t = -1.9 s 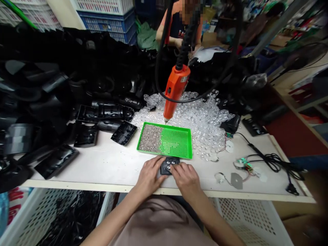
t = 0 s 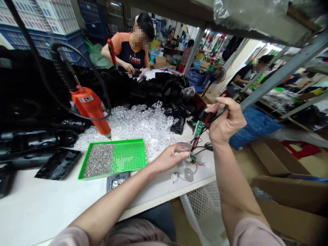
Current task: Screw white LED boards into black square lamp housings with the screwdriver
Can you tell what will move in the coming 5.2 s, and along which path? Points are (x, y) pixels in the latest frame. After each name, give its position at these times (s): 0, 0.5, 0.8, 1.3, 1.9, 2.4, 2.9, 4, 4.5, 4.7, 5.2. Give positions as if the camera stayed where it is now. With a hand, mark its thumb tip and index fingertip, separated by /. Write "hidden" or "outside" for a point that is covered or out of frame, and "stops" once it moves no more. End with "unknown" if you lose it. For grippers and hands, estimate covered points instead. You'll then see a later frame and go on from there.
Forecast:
orange electric screwdriver: (91, 109) (91, 109) (91, 109) (91, 109) (91, 109) (91, 109) (91, 109) (91, 109) (91, 109) (91, 109) (128, 130)
white LED board with driver and power cord: (183, 147) (148, 172) (135, 181) (130, 194) (125, 185) (119, 190) (122, 188) (121, 193) (118, 193) (119, 192) (124, 191)
left hand: (189, 151)/(190, 147) (143, 178)/(148, 182) (130, 186)/(133, 200) (111, 201)/(111, 185) (119, 197)/(114, 178) (110, 196)/(110, 181) (113, 189)/(112, 180) (107, 193)/(113, 179) (105, 194)/(111, 179) (104, 198)/(108, 181) (116, 193)/(119, 183)
right hand: (224, 108)/(215, 100) (179, 141)/(175, 136) (135, 211)/(138, 165) (134, 200)/(126, 196) (123, 196)/(117, 191) (115, 202)/(111, 198) (146, 194)/(143, 185) (112, 197)/(109, 193) (119, 195)/(108, 189) (113, 173)/(122, 146) (119, 146)/(120, 132)

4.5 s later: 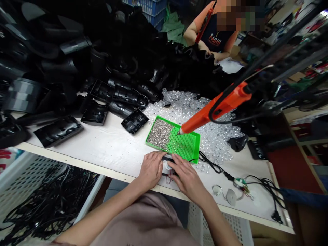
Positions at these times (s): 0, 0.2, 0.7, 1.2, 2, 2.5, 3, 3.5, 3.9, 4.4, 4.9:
orange electric screwdriver: (216, 109) (216, 109) (245, 130) (222, 136) (254, 149) (220, 154) (219, 142) (218, 133) (222, 133) (223, 162) (226, 168)
left hand: (161, 162)/(167, 153) (162, 166)/(169, 155) (168, 167)/(172, 160) (169, 164)/(173, 157) (170, 165)/(172, 158) (171, 165)/(173, 159) (170, 165)/(173, 159) (169, 165)/(173, 159) (169, 165)/(173, 159) stops
right hand: (177, 172)/(171, 163) (203, 159)/(233, 143) (216, 137)/(217, 122) (215, 140)/(208, 127) (240, 152)/(218, 130) (211, 162)/(196, 142) unknown

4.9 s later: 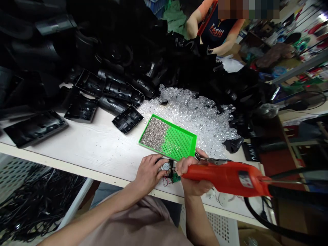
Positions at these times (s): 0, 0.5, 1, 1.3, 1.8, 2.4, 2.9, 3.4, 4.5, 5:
orange electric screwdriver: (223, 177) (258, 185) (256, 196) (263, 202) (218, 170) (214, 174) (249, 181) (212, 140) (204, 166) (224, 179)
left hand: (165, 169)/(168, 161) (170, 179)/(169, 175) (166, 179)/(166, 179) (165, 180)/(165, 171) (162, 171)/(162, 157) (161, 171)/(162, 158) (161, 170)/(163, 158) (160, 169)/(162, 157) (162, 171)/(164, 159) (162, 171)/(164, 159)
right hand: (214, 186)/(199, 151) (257, 210)/(218, 156) (252, 229)/(213, 165) (260, 227)/(219, 165) (211, 185)/(195, 153) (200, 184)/(187, 162) (229, 181)/(212, 146) (207, 144)/(199, 129) (187, 178)/(176, 150) (219, 179)/(199, 144)

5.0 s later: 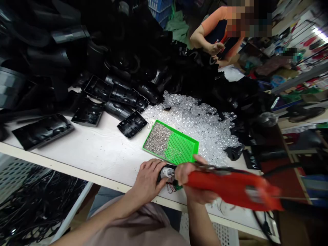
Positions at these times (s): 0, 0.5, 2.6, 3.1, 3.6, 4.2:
orange electric screwdriver: (230, 187) (218, 145) hidden (199, 92) stops
left hand: (166, 176)/(167, 164) (165, 175)/(167, 162) (165, 174)/(166, 161) (166, 184)/(167, 163) (167, 187)/(169, 167) (166, 187)/(170, 168)
right hand: (227, 188)/(206, 152) (213, 149)/(205, 133) unknown

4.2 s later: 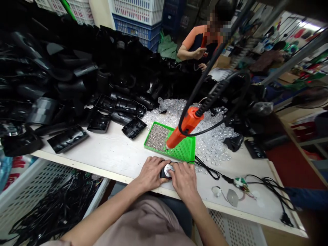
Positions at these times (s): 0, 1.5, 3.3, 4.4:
white LED board with driver and power cord: (169, 171) (89, 170) hidden hidden
clear plastic lens: hidden hidden (202, 147) (179, 181)
left hand: (168, 179)/(170, 162) (101, 166)/(111, 161) unknown
right hand: (173, 169)/(172, 167) (195, 190)/(190, 184) (203, 148)/(203, 145) (185, 190)/(180, 183)

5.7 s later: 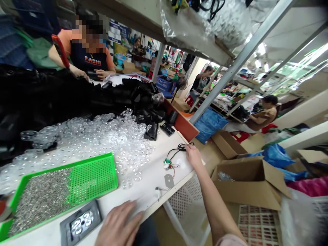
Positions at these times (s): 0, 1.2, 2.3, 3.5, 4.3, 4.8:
white LED board with driver and power cord: (181, 164) (168, 180) (146, 224) (68, 242) outside (62, 245)
left hand: (140, 223)/(150, 211) (163, 169)/(159, 155) outside outside/(71, 225) outside/(67, 230) outside/(63, 230)
right hand: (187, 151)/(184, 148) (225, 92)/(227, 92) (215, 240)/(204, 214) (86, 242)/(76, 239) outside outside/(73, 245)

